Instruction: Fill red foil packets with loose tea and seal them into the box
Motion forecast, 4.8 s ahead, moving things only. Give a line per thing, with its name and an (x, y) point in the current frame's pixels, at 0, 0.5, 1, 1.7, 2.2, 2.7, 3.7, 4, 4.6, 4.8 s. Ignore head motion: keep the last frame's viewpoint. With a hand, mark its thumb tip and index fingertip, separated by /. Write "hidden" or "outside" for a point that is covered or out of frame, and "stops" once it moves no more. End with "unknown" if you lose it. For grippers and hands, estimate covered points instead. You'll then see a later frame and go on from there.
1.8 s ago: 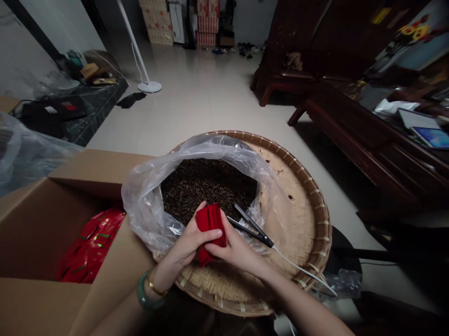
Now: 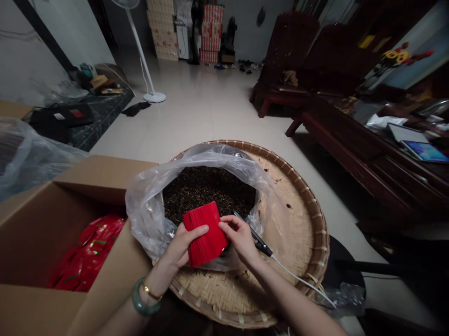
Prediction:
stack of red foil packets: (205, 233) (201, 235) (203, 236) (203, 239) (201, 239) (167, 197) stops
red foil packet: hidden hidden hidden hidden (223, 232) (222, 229) (222, 240) (222, 242) (219, 238) (221, 233)
left hand: (210, 227)/(209, 216) (209, 226)/(205, 216) (213, 231)/(203, 210) (212, 234)/(207, 214) (208, 228)/(202, 212) (174, 199)/(182, 181) (221, 237)/(221, 232) (217, 238)/(220, 234) (215, 236)/(216, 225) (210, 227)/(214, 223)
right hand: (219, 223)/(220, 224) (210, 241)/(210, 223) (208, 241)/(214, 228) (211, 244)/(220, 229) (220, 230)/(220, 231) (225, 232)/(230, 211) (232, 231)/(227, 215) (232, 230)/(229, 230) (226, 238)/(219, 237) (227, 245)/(219, 232)

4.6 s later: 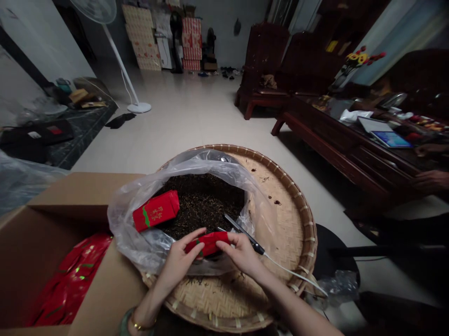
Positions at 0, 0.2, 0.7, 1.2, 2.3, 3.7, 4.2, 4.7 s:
red foil packet: (208, 244) (209, 238) (208, 243) (204, 241) (186, 231) (195, 231) stops
left hand: (204, 242)/(205, 230) (198, 234)/(203, 229) (195, 239)/(196, 225) (200, 246)/(208, 229) (188, 234)/(185, 220) (195, 235)/(196, 219) stops
right hand: (215, 242)/(208, 242) (214, 249)/(207, 237) (219, 237)/(207, 242) (221, 236)/(208, 241) (209, 244)/(203, 226) (212, 227)/(211, 216) (211, 233)/(202, 230) (209, 231)/(202, 227)

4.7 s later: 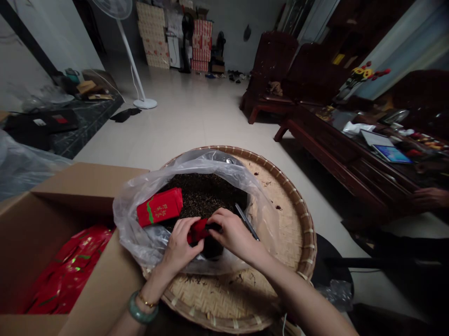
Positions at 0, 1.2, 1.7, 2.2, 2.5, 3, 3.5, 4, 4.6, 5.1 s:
red foil packet: (199, 231) (199, 231) (219, 229) (209, 220) (198, 212) (185, 223) (191, 228) (189, 233) (190, 233) (198, 239)
handful of loose tea leaves: hidden hidden hidden hidden hidden (216, 226) (226, 229) (227, 225) (225, 229) (234, 228)
left hand: (199, 235)/(201, 218) (198, 238)/(201, 220) (209, 225)/(215, 221) (206, 217)/(213, 218) (196, 220)/(199, 202) (192, 227)/(182, 199) (195, 233)/(196, 211) (190, 236)/(193, 224) (187, 234)/(185, 226) (203, 230)/(199, 224)
right hand: (213, 231)/(206, 226) (225, 222)/(220, 214) (227, 215)/(218, 219) (219, 235)/(214, 219) (205, 251)/(204, 229) (212, 236)/(209, 228) (229, 216)/(223, 217) (228, 214)/(220, 210) (225, 218)/(218, 217) (225, 216)/(219, 223)

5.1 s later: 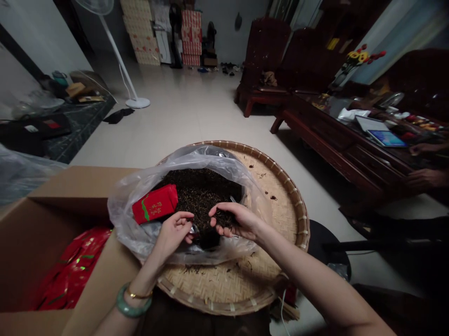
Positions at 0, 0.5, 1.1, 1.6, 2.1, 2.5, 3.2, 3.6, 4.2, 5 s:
red foil packet: (192, 231) (197, 225) (203, 231) (204, 229) (203, 222) (204, 220) (204, 226) (204, 226) (202, 224) (206, 228)
handful of loose tea leaves: (224, 218) (214, 219) (210, 219) (208, 217) hidden hidden hidden hidden hidden hidden
left hand: (195, 223)/(193, 218) (203, 223)/(202, 214) (202, 222)/(202, 211) (201, 223)/(202, 210) (203, 222)/(205, 209) (203, 221)/(203, 207) (201, 221)/(200, 207) (202, 226)/(202, 211) (200, 226)/(202, 213) (207, 242)/(207, 237)
right hand: (216, 208)/(210, 215) (208, 213)/(200, 217) (214, 231)/(203, 221) (212, 225)/(203, 215) (209, 221)/(203, 218) (213, 220)/(203, 212) (213, 220)/(205, 211) (210, 222)/(201, 221) (203, 238)/(205, 231) (209, 230)/(209, 232)

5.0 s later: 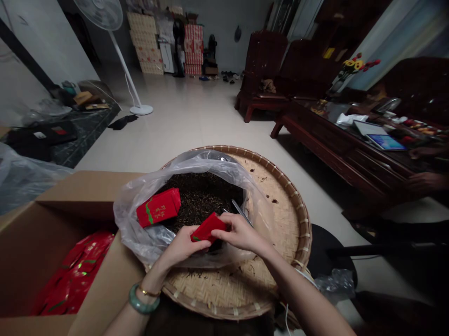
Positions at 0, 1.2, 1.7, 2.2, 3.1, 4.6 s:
red foil packet: (209, 230) (211, 236) (209, 241) (206, 236) (205, 238) (204, 244)
black corded heat sealer: (241, 211) (241, 211) (241, 211) (241, 211) (235, 214) (218, 227)
left hand: (210, 243)/(210, 239) (216, 249)/(214, 238) (216, 243)/(214, 235) (210, 223)/(208, 229) (216, 241)/(212, 232) (215, 248)/(212, 240)
right hand: (213, 231)/(212, 233) (210, 224)/(215, 229) (209, 228)/(211, 230) (211, 230)/(213, 218) (240, 224)/(238, 208) (223, 236)/(219, 224)

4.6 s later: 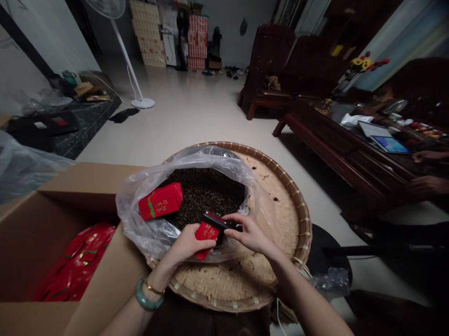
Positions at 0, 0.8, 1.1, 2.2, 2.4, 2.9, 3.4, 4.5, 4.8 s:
red foil packet: (206, 239) (207, 236) (208, 233) (58, 239) hidden hidden hidden hidden hidden
red foil packet: hidden hidden hidden hidden hidden hidden (154, 203) (205, 239) (205, 226)
black corded heat sealer: (221, 222) (223, 220) (239, 207) (247, 218) stops
left hand: (216, 243)/(213, 235) (217, 241)/(214, 235) (217, 241)/(211, 237) (166, 209)/(154, 191) (169, 207)/(169, 196) (166, 204)/(169, 199) (164, 205)/(165, 206) (209, 226)/(204, 227) (208, 232)/(209, 227)
right hand: (225, 232)/(221, 220) (227, 228)/(223, 218) (243, 216)/(242, 205) (237, 205)/(227, 215) (232, 209)/(224, 220) (229, 212)/(223, 221) (226, 214)/(221, 222) (214, 223)/(211, 219) (219, 223)/(215, 224)

